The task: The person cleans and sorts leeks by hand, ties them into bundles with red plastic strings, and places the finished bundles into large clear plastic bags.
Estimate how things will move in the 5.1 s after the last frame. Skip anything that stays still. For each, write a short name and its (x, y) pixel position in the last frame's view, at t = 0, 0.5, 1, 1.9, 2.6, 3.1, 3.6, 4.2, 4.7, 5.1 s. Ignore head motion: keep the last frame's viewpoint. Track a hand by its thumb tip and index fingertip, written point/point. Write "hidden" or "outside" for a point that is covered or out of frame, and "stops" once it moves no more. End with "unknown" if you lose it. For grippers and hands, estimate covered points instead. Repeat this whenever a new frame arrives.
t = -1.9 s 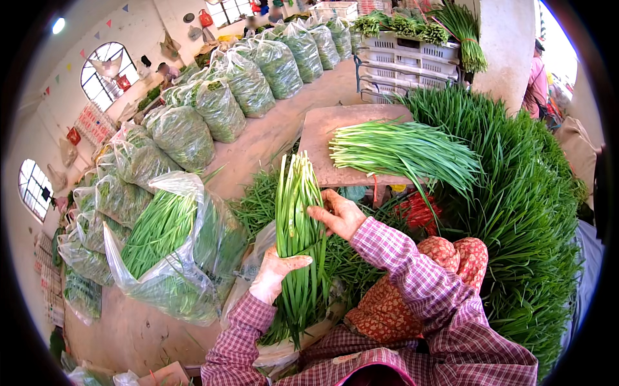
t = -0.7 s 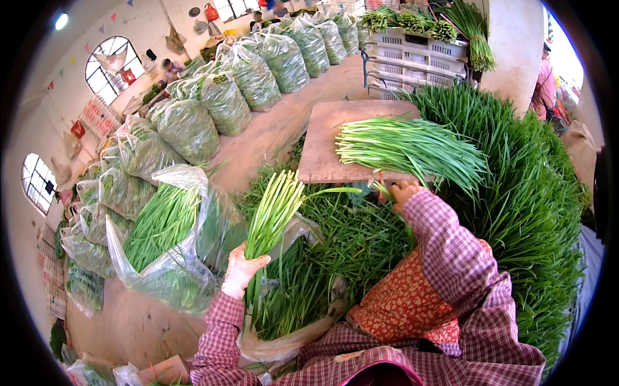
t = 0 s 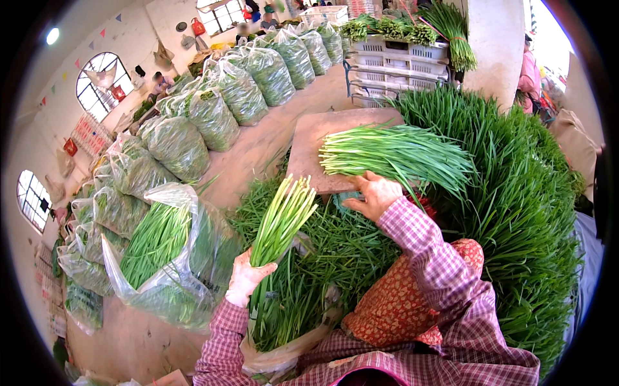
small bunch of green leeks: (274, 239) (284, 237) (258, 238) (301, 223) (297, 222) (295, 234) (282, 232) (306, 239) (291, 246) (290, 256)
left hand: (273, 267)/(268, 247) (282, 265)/(277, 245) (270, 263)/(264, 246) (304, 245)/(290, 220) (305, 257)/(295, 233) (300, 261)/(294, 243) (287, 268)/(288, 243) (291, 283)/(298, 248) (291, 220)/(304, 197) (295, 225)/(307, 207)
right hand: (345, 201)/(352, 180) (323, 196)/(329, 192) (367, 207)/(372, 186) (315, 205)/(322, 196) (308, 207)/(314, 213) (377, 146)/(376, 154) (324, 225)/(333, 196) (291, 236)/(283, 225) (283, 262)/(277, 238) (280, 186)/(272, 160)

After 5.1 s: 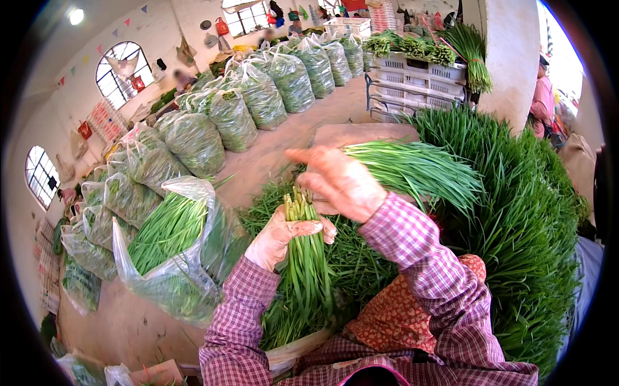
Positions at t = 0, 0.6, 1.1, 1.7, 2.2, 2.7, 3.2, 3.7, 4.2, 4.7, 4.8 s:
small bunch of green leeks: (307, 256) (305, 252) (300, 253) (309, 214) (337, 200) (332, 184) (304, 220) (300, 234) (348, 201) (460, 151) (468, 150)
left hand: (314, 226)/(326, 211) (303, 210)/(310, 194) (306, 210)/(313, 202) (266, 177)/(278, 169) (298, 204)/(299, 200) (226, 206)/(258, 200) (238, 213)/(254, 184) (271, 189)/(269, 182) (285, 164)/(292, 139) (255, 161)/(261, 141) (283, 207)/(282, 188)
right hand: (304, 189)/(298, 164) (311, 216)/(313, 204) (355, 193)/(358, 183) (314, 236)/(322, 195) (350, 214)/(345, 184) (340, 201)/(347, 172) (309, 231)/(313, 207) (307, 251)/(313, 180) (329, 208)/(337, 169) (459, 153)/(459, 131) (468, 153)/(469, 131)

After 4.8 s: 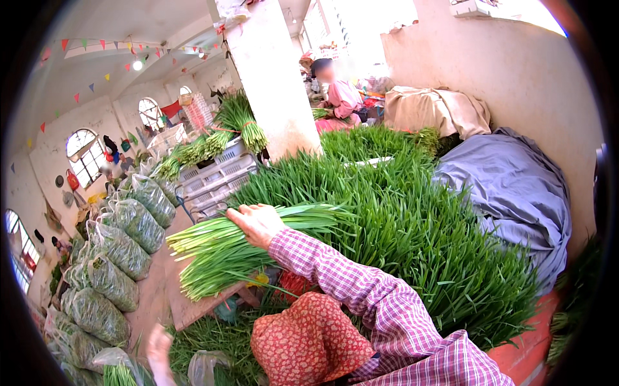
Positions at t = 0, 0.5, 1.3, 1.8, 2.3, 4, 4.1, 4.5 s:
red plastic string: (230, 301) (230, 301) (230, 301) (230, 301) (230, 301) (218, 269) (217, 269) (212, 273)
left hand: (167, 341)/(160, 329) (211, 372)/(206, 367) (191, 318)/(168, 296) (229, 291)/(205, 252) (223, 293)/(209, 254) (224, 289)/(209, 254) (224, 289)/(209, 255) (225, 290)/(211, 259)
right hand: (244, 228)/(232, 214) (249, 225)/(234, 217) (220, 268)/(212, 248) (231, 273)/(215, 247) (227, 278)/(221, 273) (222, 269)/(222, 268) (222, 268)/(222, 268) (215, 262)/(215, 261)

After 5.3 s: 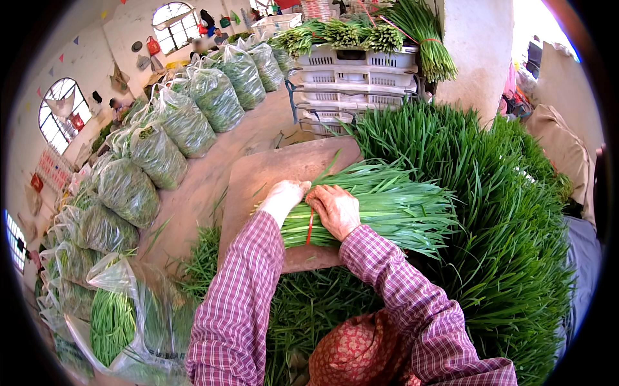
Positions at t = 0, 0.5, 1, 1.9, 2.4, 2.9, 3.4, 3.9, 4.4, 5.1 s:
large bundle of green leeks: (356, 207) (351, 215) (363, 214) (361, 213) (353, 216) (346, 219) (349, 218) (344, 220) (350, 218) (331, 224)
red plastic string: (310, 225) (310, 227) (316, 233) (311, 234) (314, 227) (314, 228) (317, 227) (314, 227) (318, 225) (302, 238)
left hand: (306, 183)/(301, 187) (300, 200)/(302, 200) (302, 187)/(289, 187) (307, 198)/(303, 197) (308, 207)/(308, 203) (309, 208)/(306, 204) (310, 212)/(308, 205) (321, 238)/(307, 212) (323, 234)/(312, 211) (228, 189)/(240, 187)
right hand: (310, 201)/(314, 199) (310, 213)/(311, 207) (314, 214)/(316, 210) (315, 219)/(315, 215) (314, 215)/(320, 211) (312, 215)/(319, 212) (313, 215)/(320, 212) (314, 218)/(321, 213) (314, 214)/(321, 210) (309, 213)/(313, 212)

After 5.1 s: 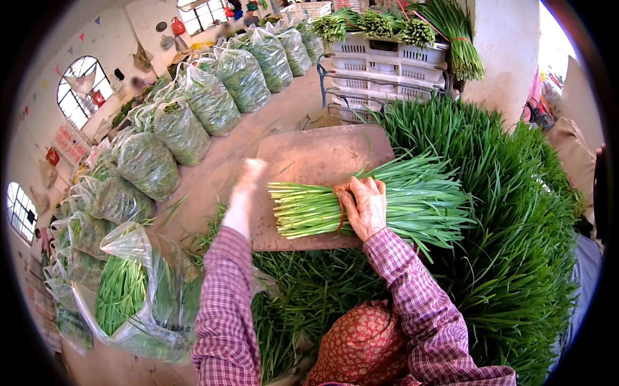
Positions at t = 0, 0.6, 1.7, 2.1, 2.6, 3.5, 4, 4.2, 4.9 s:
large bundle of green leeks: (369, 204) (390, 196) (384, 202) (385, 200) (367, 198) (278, 79) (309, 118) (318, 109) (374, 127)
red plastic string: (341, 212) (358, 196) (352, 176) (345, 176) (349, 196) (341, 152) (351, 192) (360, 179) (353, 186)
left hand: (272, 160)/(283, 160) (348, 224)/(342, 175) (348, 191)/(344, 185) (344, 191)/(341, 184) (254, 257)/(277, 257) (264, 106)/(273, 94) (327, 211)/(319, 183) (343, 168)/(337, 158) (375, 119)/(367, 105)
right hand: (350, 191)/(353, 190) (357, 175)/(361, 175) (358, 162)/(357, 159) (349, 181)/(352, 177) (363, 158)/(354, 160) (372, 113)/(359, 117) (361, 174)/(354, 180) (364, 160)/(356, 164) (383, 179)/(374, 178)

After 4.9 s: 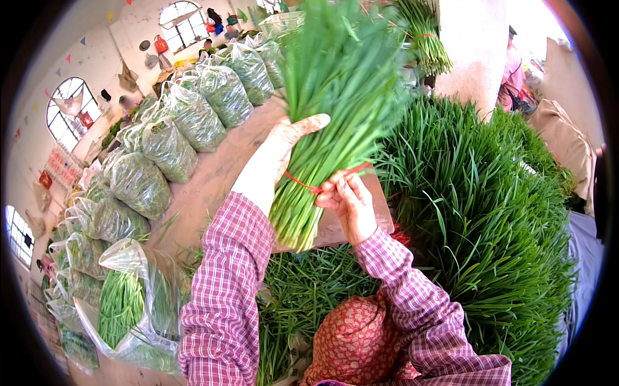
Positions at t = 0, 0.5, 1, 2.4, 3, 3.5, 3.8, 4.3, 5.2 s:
large bundle of green leeks: (329, 130) (355, 190) (352, 188) (357, 191) (357, 192) (357, 188) (356, 190) (352, 184) (436, 173)
red plastic string: (315, 189) (327, 208) (322, 191) (316, 204) (315, 215) (315, 212) (326, 221) (310, 202) (424, 254)
left hand: (326, 123)/(322, 110) (316, 228)/(298, 196) (298, 224)/(307, 207) (326, 228)/(305, 198) (326, 222)/(310, 197) (325, 218)/(311, 197) (328, 220)/(313, 199) (322, 211)/(302, 186) (421, 203)/(419, 173)
right hand: (343, 179)/(335, 179) (340, 206)/(332, 209) (314, 167)/(310, 169) (300, 170)/(295, 174) (310, 192)/(306, 198) (322, 215)/(319, 222) (331, 255)/(327, 258) (323, 250)/(323, 234) (439, 206)/(438, 188)

